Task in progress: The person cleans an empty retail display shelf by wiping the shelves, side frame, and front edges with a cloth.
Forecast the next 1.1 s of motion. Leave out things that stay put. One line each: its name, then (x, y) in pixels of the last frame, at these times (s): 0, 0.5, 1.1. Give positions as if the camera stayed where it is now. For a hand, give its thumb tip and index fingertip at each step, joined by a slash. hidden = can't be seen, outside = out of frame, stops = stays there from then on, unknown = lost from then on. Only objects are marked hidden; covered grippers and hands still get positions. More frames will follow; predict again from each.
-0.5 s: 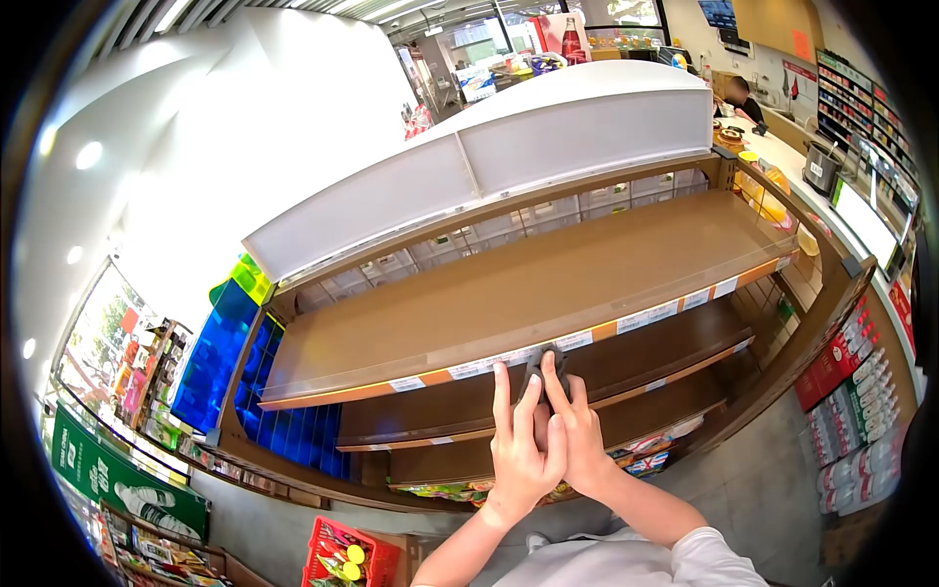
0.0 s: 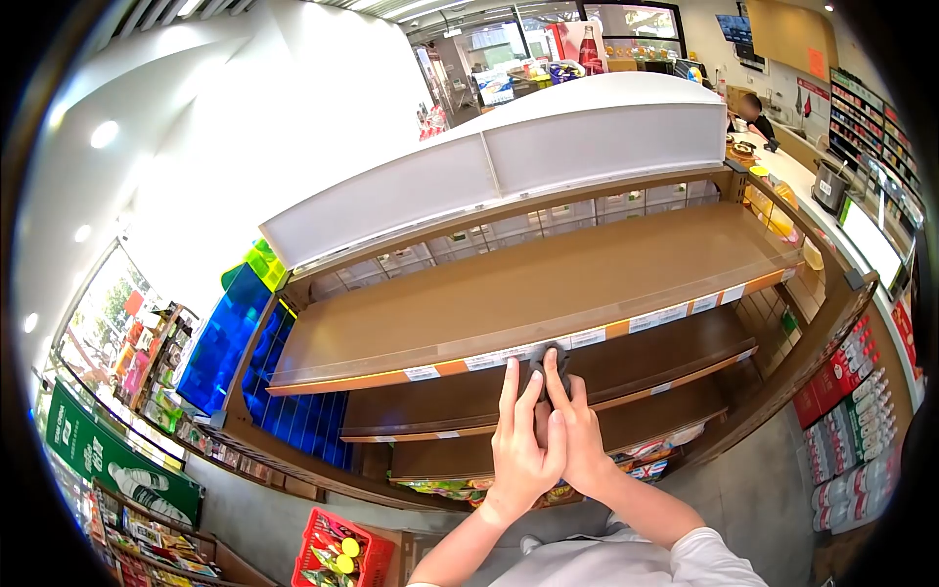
dark gray cloth: (546, 368) (537, 371) (527, 373)
left hand: (552, 413)/(534, 375) (547, 414)/(530, 377) (534, 418)/(512, 380)

